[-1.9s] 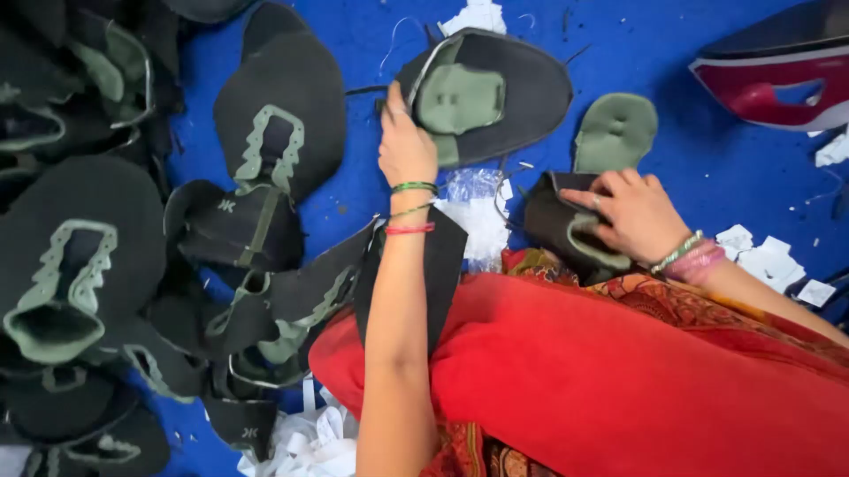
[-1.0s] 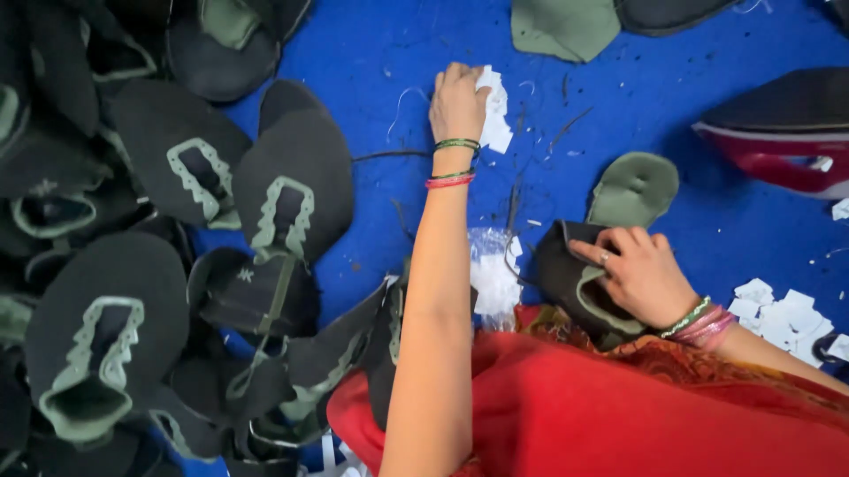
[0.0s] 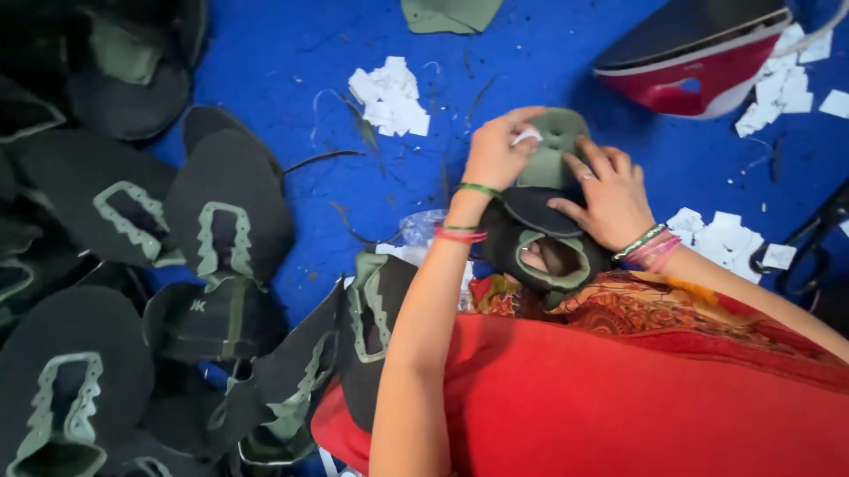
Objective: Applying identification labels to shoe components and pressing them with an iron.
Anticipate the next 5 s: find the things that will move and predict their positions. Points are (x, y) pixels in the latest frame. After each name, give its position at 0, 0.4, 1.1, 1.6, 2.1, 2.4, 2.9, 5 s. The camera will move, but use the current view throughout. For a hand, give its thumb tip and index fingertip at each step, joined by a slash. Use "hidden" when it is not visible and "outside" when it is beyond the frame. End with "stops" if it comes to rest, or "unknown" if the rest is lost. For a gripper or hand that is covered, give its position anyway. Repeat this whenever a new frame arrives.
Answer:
red and white iron: (692, 64) (692, 64) (692, 64) (669, 111) (654, 113) (646, 101) (671, 124) (642, 49)
black and green shoe upper: (541, 228) (557, 231) (566, 232) (566, 226) (566, 224) (553, 219) (553, 215) hidden
small white label: (527, 134) (571, 132) (572, 132) (576, 126) (569, 124) (565, 122) (565, 122) hidden
left hand: (531, 138)/(540, 112) (569, 123)/(577, 113) (534, 180)/(560, 135) (539, 169)/(561, 129) (550, 164)/(555, 141) (585, 234)/(569, 199) (585, 241)/(527, 161) outside
right hand: (554, 205)/(568, 156) (560, 208)/(578, 139) (646, 176)/(686, 158) (654, 125)/(717, 106) (598, 162)/(648, 135) (586, 138)/(641, 119) (607, 171)/(646, 142) (575, 217)/(577, 211)

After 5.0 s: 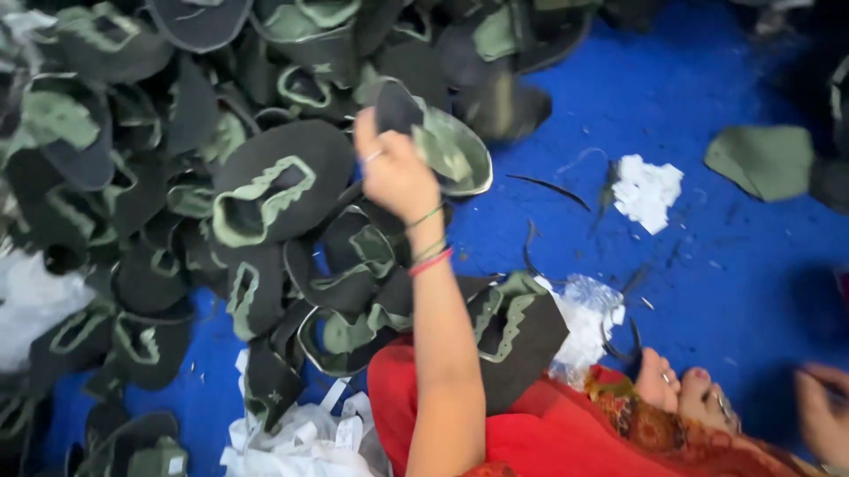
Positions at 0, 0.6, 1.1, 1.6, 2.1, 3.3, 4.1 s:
red and white iron: (841, 294) (841, 294) (841, 294) (841, 294) (841, 294) (841, 294) outside
black and green shoe upper: (427, 139) (807, 216) (791, 332) (790, 354) (724, 350) (757, 348) (746, 354)
left hand: (398, 136)/(385, 127) (703, 250)/(662, 185) (785, 285)/(756, 275) (787, 293)/(768, 289) (759, 300)/(755, 271) (831, 340)/(843, 280) (812, 338)/(840, 285)
right hand: (785, 370)/(789, 367) (848, 239)/(814, 214) outside/(845, 358) (846, 372)/outside outside outside outside

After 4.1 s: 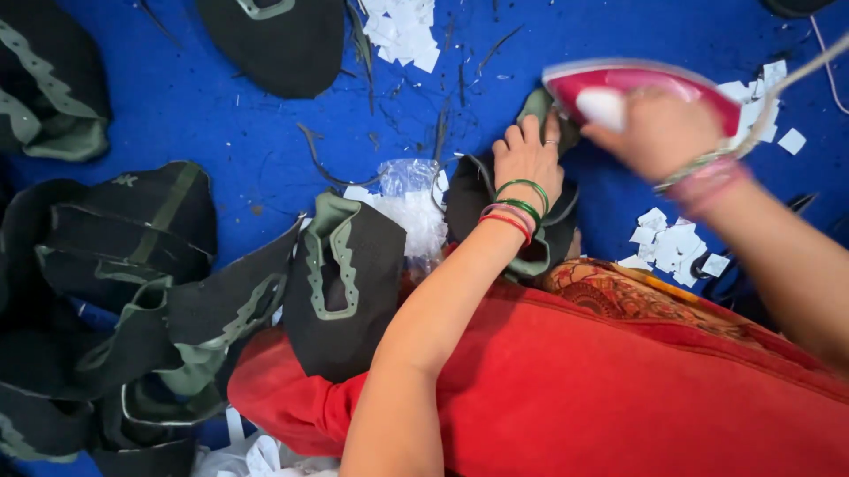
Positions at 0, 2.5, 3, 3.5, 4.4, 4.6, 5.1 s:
red and white iron: (639, 99) (647, 58) stops
black and green shoe upper: (272, 33) (249, 56) (257, 60) (448, 107) (558, 202) (536, 195) (516, 210)
left hand: (551, 165)/(549, 109) (237, 56)/(186, 11) (122, 50)/(136, 54) (293, 131)/(288, 103) (458, 196)/(454, 182) (446, 207)/(438, 195) (458, 145)/(460, 140)

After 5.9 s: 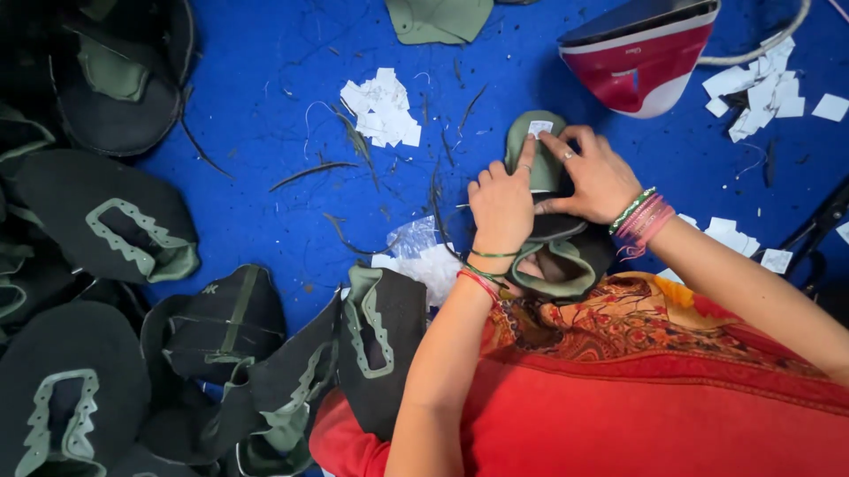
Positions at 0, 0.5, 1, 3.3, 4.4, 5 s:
red and white iron: (637, 57) (618, 56) (597, 115) (639, 85) stops
black and green shoe upper: (550, 228) (553, 232) (531, 222) hidden hidden hidden
black and green shoe upper: (292, 371) (292, 371) (292, 371) (277, 347) (610, 238) (513, 233)
left hand: (534, 197)/(529, 136) (519, 192)/(529, 142) (589, 232)/(558, 194) (232, 397)/(224, 375) (553, 222)/(545, 210) (360, 124)/(359, 103)
right hand: (540, 210)/(545, 135) (610, 86)/(642, 62) (547, 140)/(577, 103) (541, 182)/(539, 174) (639, 147)/(634, 125) (512, 273)/(475, 233)

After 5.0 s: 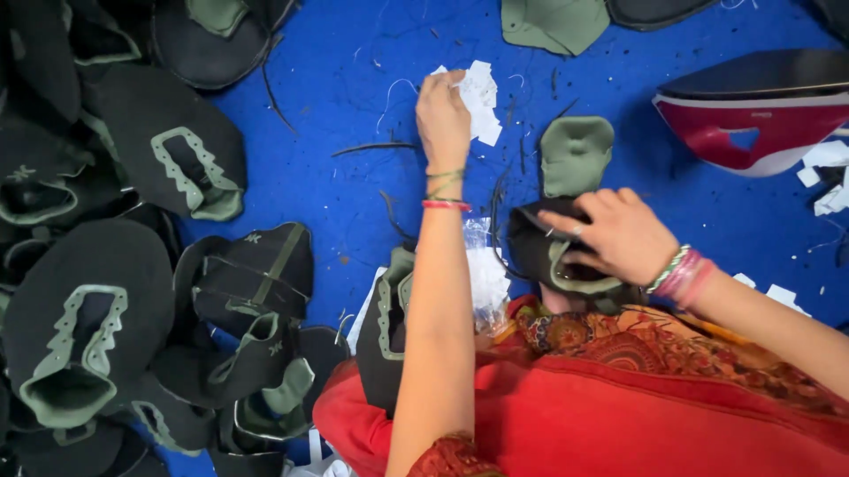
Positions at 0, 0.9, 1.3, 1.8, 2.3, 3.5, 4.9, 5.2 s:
red and white iron: (753, 113) (753, 113) (753, 113) (753, 113) (733, 87) (702, 161) (750, 79) (750, 79)
black and green shoe upper: (568, 232) (577, 248) (587, 250) (592, 251) (592, 243) (585, 231) hidden hidden
black and green shoe upper: (387, 329) (387, 329) (387, 329) (387, 329) (387, 329) (387, 329) (387, 329) (396, 273)
small white label: hidden (529, 91) (629, 154) (626, 150) (628, 147) (621, 138) hidden hidden
left hand: (456, 92)/(462, 71) (523, 92)/(529, 79) (626, 143)/(634, 138) (594, 202)/(617, 153) (580, 194)/(618, 147) (638, 245)/(625, 198) (502, 302)/(464, 215) (387, 262)/(356, 206)
right hand: (572, 258)/(546, 212) (595, 232)/(621, 184) (600, 223)/(637, 154) (611, 218)/(644, 158) (722, 109)/(764, 96) (651, 185)/(698, 170) unknown

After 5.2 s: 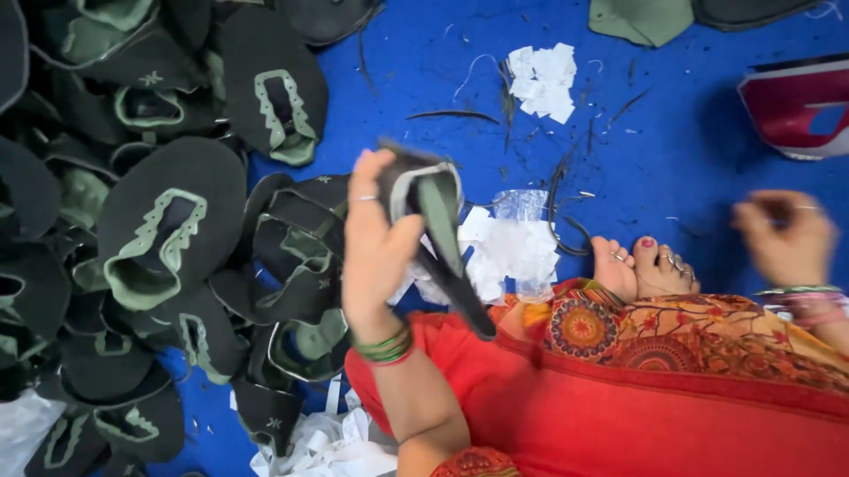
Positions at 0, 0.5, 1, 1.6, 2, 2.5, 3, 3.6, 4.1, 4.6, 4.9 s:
red and white iron: (800, 106) (800, 106) (800, 106) (800, 106) (800, 106) (800, 106) (800, 106) (800, 106) (848, 31) (757, 111) (748, 118)
black and green shoe upper: (431, 232) (602, 146) (722, 176) (725, 209) (654, 194) (632, 205) (644, 210) (643, 220) (655, 211) (636, 207) (627, 204)
small white label: hidden hidden hidden hidden hidden (497, 10) (685, 113) (696, 115) (696, 110) hidden hidden
left hand: (424, 215)/(400, 159) (517, 161)/(480, 120) (685, 215)/(705, 183) (714, 170)/(688, 182) (539, 41)/(545, 25) (494, 15)/(490, 12) (676, 106)/(675, 104) (666, 187)/(687, 124) (650, 169)/(685, 116) (694, 195)/(685, 166) (695, 233)/(682, 185)
right hand: (745, 210)/(752, 203) (670, 150)/(626, 140) (784, 141)/(788, 110) (788, 192)/(781, 150) (672, 221)/(633, 176) (645, 216)/(628, 180) (648, 189)/(698, 124) (661, 201)/(697, 121) (808, 90)/(846, 75) (698, 133)/(750, 100) (692, 138)/(745, 112)

